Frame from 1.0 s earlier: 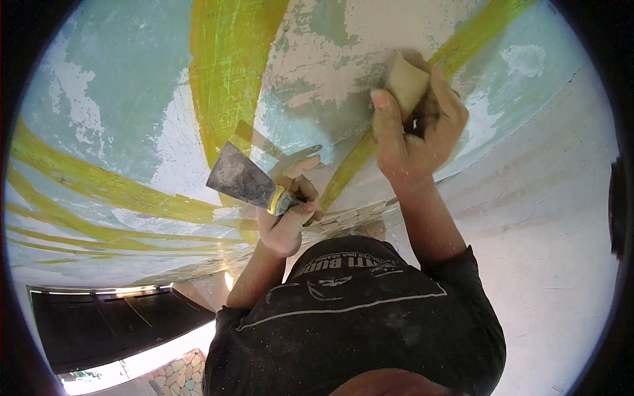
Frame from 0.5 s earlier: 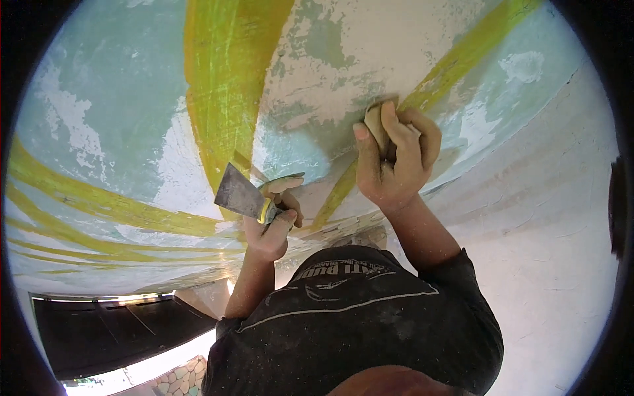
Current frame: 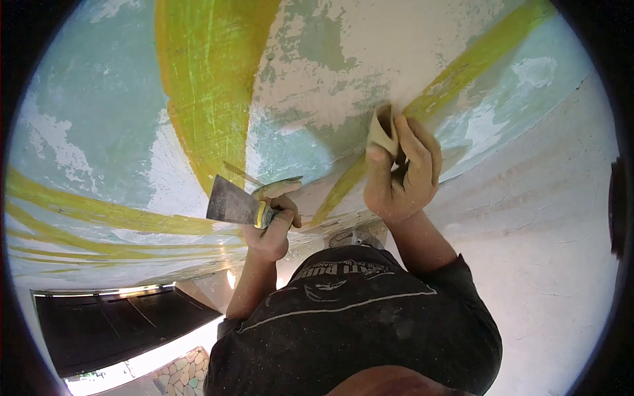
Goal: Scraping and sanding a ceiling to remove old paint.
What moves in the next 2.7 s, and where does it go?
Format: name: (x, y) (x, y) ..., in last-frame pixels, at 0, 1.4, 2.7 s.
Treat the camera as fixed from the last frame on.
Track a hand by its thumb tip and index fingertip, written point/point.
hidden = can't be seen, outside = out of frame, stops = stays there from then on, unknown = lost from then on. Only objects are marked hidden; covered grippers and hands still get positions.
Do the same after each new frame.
metal putty knife with yellow handle: (242, 206) (245, 214) (357, 182)
folded beige sandpaper: (383, 130) (386, 141) (339, 232)
left hand: (286, 216)/(290, 183) (285, 216)/(290, 187) (320, 233)/(351, 204)
right hand: (375, 142)/(402, 117) (375, 133)/(394, 122) (339, 236)/(362, 207)

